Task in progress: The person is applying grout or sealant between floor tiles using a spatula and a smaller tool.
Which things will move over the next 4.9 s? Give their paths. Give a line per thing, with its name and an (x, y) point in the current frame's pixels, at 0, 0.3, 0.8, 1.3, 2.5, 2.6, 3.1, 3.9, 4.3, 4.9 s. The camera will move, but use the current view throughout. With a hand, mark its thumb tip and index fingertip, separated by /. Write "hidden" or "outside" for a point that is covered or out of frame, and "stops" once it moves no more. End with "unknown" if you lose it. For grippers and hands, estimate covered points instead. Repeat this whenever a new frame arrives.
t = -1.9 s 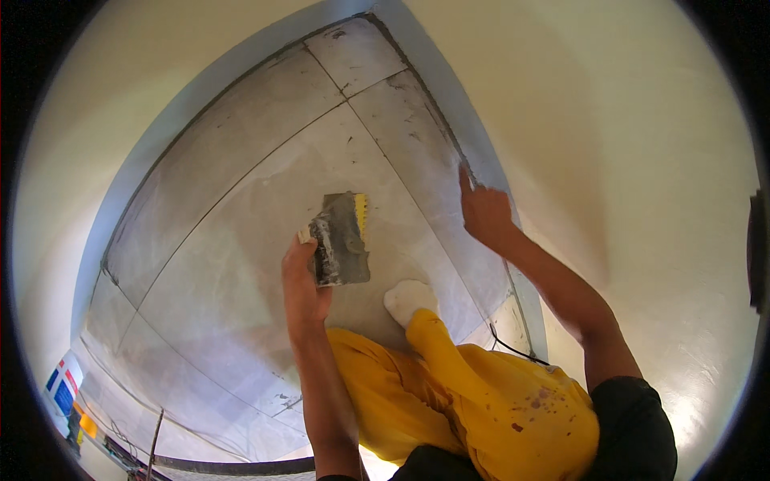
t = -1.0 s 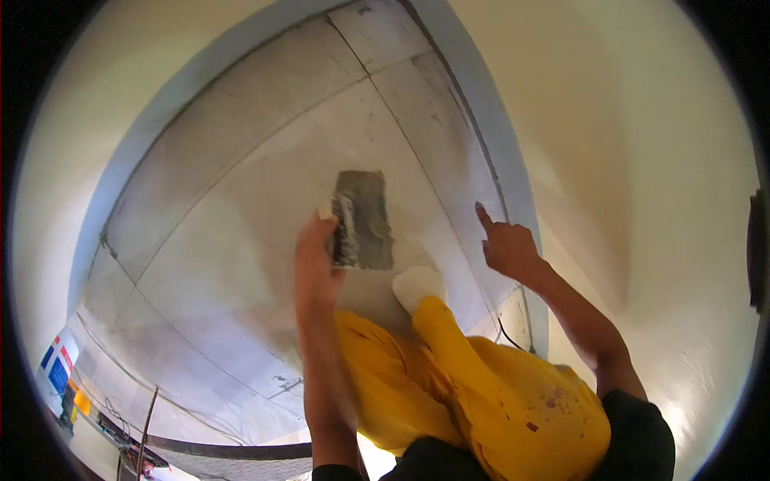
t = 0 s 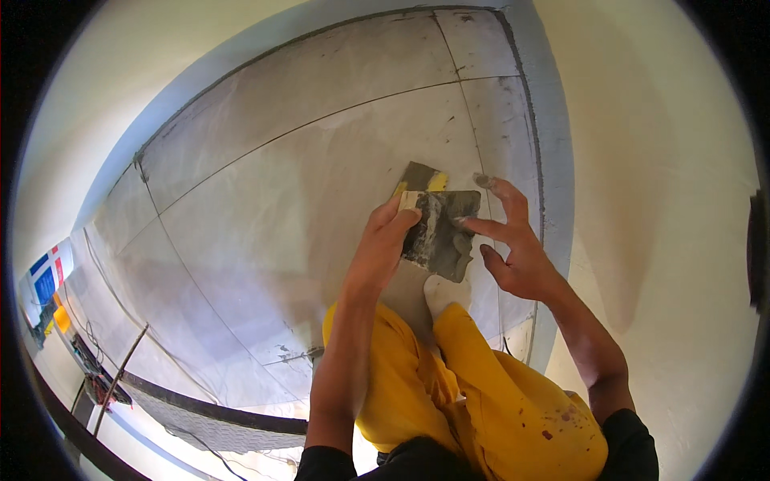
grout-covered wide metal spatula: (437, 233) (430, 225) (416, 222) (339, 189) (315, 193) (314, 192) (314, 195) (351, 201) (374, 200) (378, 201)
left hand: (415, 209)/(430, 196) (412, 204)/(429, 192) (396, 202)/(412, 190) (318, 186)/(326, 169) (292, 191)/(298, 175) (294, 190)/(300, 172) (292, 194)/(300, 176) (336, 187)/(346, 187) (350, 186)/(363, 172) (354, 188)/(366, 176)
right hand: (493, 245)/(465, 220) (490, 247)/(472, 222) (499, 216)/(468, 206) (478, 104)/(485, 83) (444, 25)/(480, 20) (455, 22)/(490, 16) (441, 26)/(457, 18) (411, 186)/(362, 174) (433, 178)/(400, 150) (448, 174)/(414, 159)

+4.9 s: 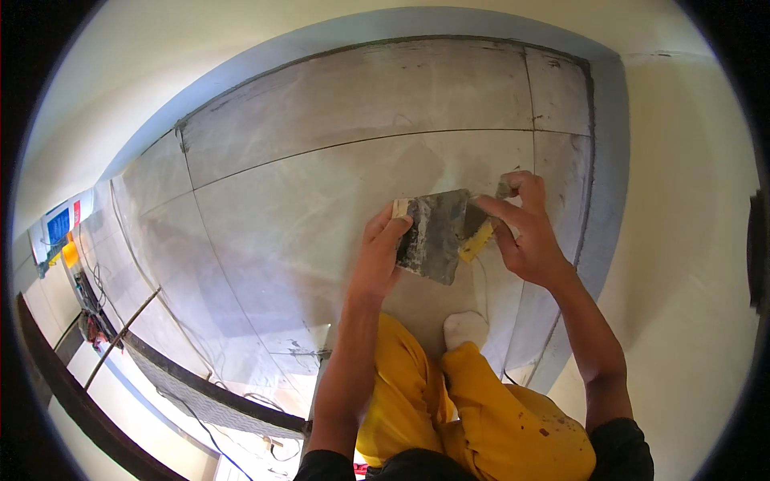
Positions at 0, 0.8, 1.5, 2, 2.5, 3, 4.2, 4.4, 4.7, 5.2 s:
grout-covered wide metal spatula: (430, 234) (408, 224) (401, 225) (403, 224) (402, 225) (407, 224) (384, 217) (373, 206) (359, 203) (361, 206)
left hand: (409, 216)/(423, 206) (385, 210)/(397, 196) (377, 207)/(389, 195) (380, 208)/(393, 196) (378, 209)/(392, 194) (384, 208)/(397, 195) (365, 208)/(377, 194) (356, 202)/(366, 186) (342, 202)/(350, 188) (340, 201)/(351, 188)
right hand: (503, 226)/(476, 205) (575, 101)/(590, 71) (568, 96)/(575, 77) (570, 82)/(579, 63) (574, 86)/(581, 70) (580, 120)/(588, 101) (490, 190)/(484, 161) (539, 90)/(571, 86) (541, 60)/(576, 67) (535, 55)/(570, 62)

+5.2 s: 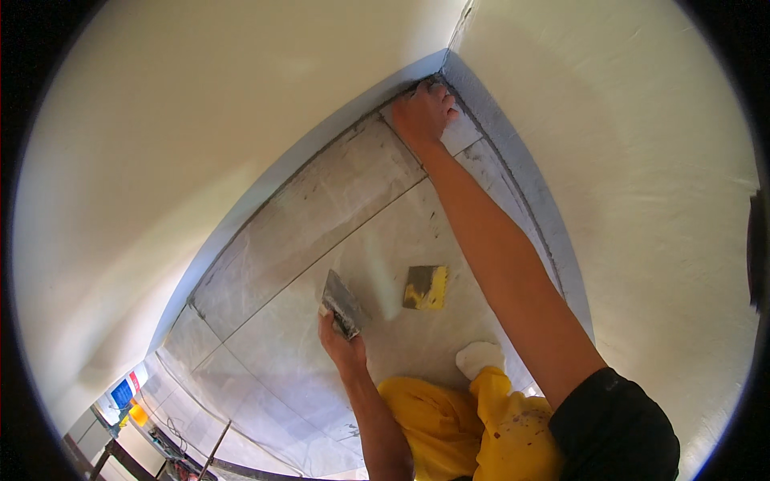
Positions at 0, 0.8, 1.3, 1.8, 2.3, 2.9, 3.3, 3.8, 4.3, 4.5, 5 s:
grout-covered wide metal spatula: (343, 305) (344, 305) (344, 307) (345, 306) (368, 312) (388, 308) (385, 304) (384, 306) (371, 308) stops
left hand: (325, 310)/(330, 295) (326, 309)/(330, 294) (326, 311)/(329, 295) (329, 311)/(331, 293) (347, 306)/(356, 302) (363, 303)/(370, 285) (363, 303)/(369, 284) (361, 304)/(367, 283) (351, 307)/(354, 293) stops
right hand: (400, 99)/(433, 79) (411, 98)/(436, 78) (408, 104)/(431, 82) (403, 101)/(424, 87) (393, 307)/(350, 286) (427, 289)/(394, 276) (428, 301)/(400, 294) (431, 280)/(402, 281) (426, 227)/(406, 200) (451, 132)/(445, 90) (447, 102)/(444, 70)

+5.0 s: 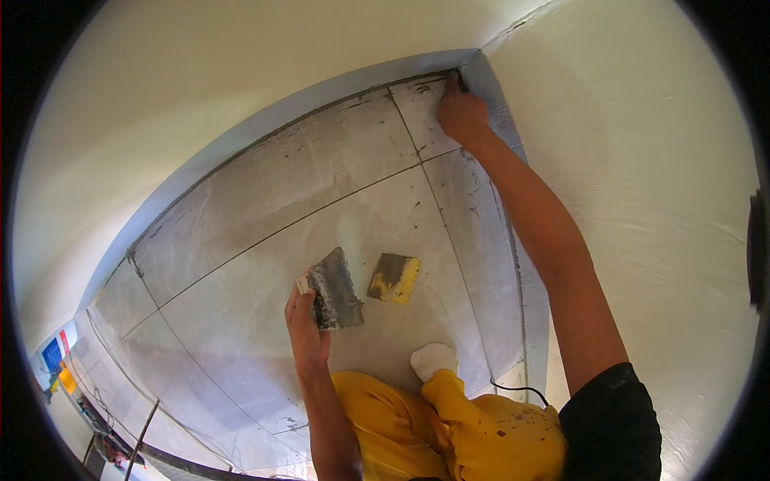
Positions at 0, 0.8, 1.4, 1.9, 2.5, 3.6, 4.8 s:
grout-covered wide metal spatula: (332, 292) (332, 292) (331, 292) (333, 292) (336, 292) (360, 299) (333, 292)
right hand: (450, 101)/(456, 71) (449, 95)/(456, 71) (453, 100)/(455, 77) (454, 97)/(457, 74) (478, 167)/(471, 144) (406, 273)/(379, 277) (452, 94)/(457, 72)

